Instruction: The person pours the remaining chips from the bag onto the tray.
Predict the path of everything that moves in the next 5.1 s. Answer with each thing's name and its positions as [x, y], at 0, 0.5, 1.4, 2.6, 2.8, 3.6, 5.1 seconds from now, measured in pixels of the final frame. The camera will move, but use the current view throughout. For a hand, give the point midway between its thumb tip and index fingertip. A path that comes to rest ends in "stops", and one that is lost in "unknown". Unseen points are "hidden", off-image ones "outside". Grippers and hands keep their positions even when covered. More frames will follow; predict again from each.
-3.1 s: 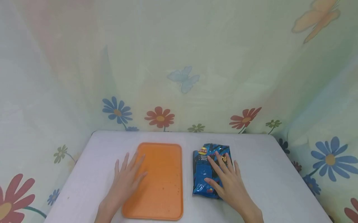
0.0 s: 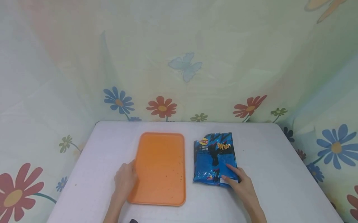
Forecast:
blue Lay's chip bag: [215, 159] [214, 159] [213, 158] [210, 143] [207, 141] [195, 142] [183, 156]
right hand: [232, 170] [230, 169] [229, 169] [228, 159] [226, 159] [218, 159] [208, 163]

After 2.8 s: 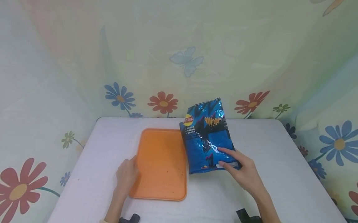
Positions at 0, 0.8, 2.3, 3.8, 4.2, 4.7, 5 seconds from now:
blue Lay's chip bag: [208, 138] [196, 139] [184, 152] [183, 150] [183, 152] [183, 153] [183, 155]
right hand: [227, 155] [219, 156] [209, 160] [208, 156] [208, 157] stops

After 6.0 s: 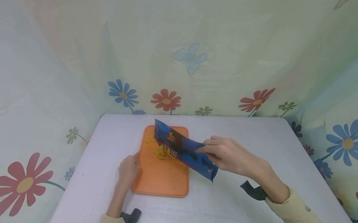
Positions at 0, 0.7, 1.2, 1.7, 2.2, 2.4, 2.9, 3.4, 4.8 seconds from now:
blue Lay's chip bag: [185, 150] [184, 149] [186, 150] [187, 152] [186, 152] [185, 153] [186, 153] [187, 151] [209, 144]
right hand: [210, 156] [210, 156] [210, 156] [210, 155] [209, 155] [209, 156] [208, 156] [208, 156] [228, 154]

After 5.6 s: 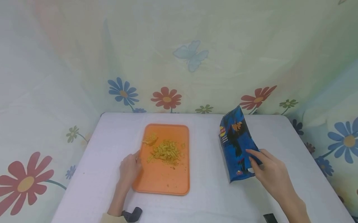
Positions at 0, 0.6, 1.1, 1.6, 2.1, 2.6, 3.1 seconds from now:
blue Lay's chip bag: [237, 146] [254, 148] [242, 149] [236, 149] [225, 148] [220, 154] [223, 155]
right hand: [256, 157] [270, 159] [256, 159] [245, 165] [228, 168] [212, 173] [210, 176]

